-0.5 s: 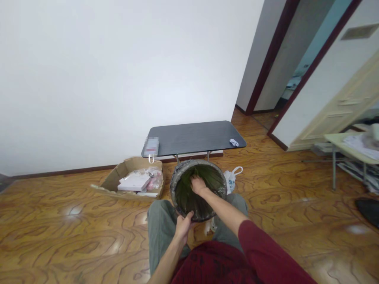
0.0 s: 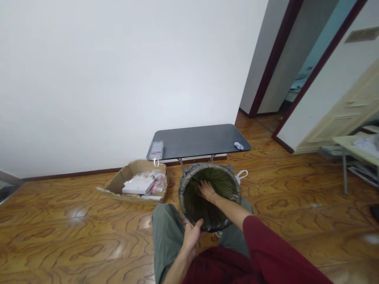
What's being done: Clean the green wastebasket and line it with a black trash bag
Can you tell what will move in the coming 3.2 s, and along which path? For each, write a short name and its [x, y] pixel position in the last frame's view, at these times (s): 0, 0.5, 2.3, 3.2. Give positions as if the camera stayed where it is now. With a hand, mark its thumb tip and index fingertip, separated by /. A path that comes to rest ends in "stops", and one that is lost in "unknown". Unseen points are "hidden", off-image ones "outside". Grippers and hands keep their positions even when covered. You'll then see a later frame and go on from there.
green wastebasket lined with black trash bag: [210, 197] [214, 199] [203, 187] [195, 191]
left hand: [203, 218]/[201, 216] [205, 220]/[205, 219] [191, 200]/[190, 205] [188, 207]/[186, 207]

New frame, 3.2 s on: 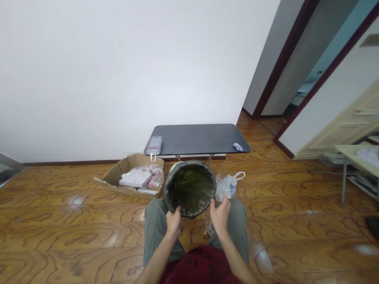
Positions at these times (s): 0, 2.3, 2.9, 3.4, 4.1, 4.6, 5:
green wastebasket lined with black trash bag: [190, 189] [196, 195] [193, 200] [191, 195] [190, 192] [189, 191] [190, 194]
left hand: [182, 204]/[180, 204] [182, 213]/[183, 212] [180, 215]/[179, 215] [181, 213]/[181, 212] [187, 214]/[186, 213] [187, 215]/[185, 214] [190, 217]/[187, 216]
right hand: [214, 199]/[221, 193] [194, 211]/[195, 212] [207, 199]/[200, 194] [214, 196]/[216, 189] [210, 206]/[214, 201] [218, 194]/[212, 197] [222, 192]/[215, 196]

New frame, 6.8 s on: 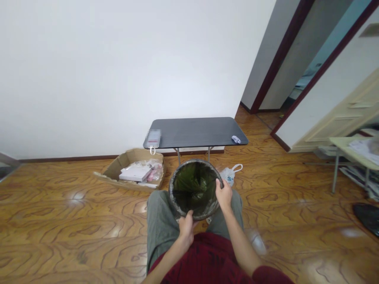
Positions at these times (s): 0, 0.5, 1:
right hand: [218, 180]/[219, 179] [224, 177]/[218, 179] [231, 177]/[224, 180]

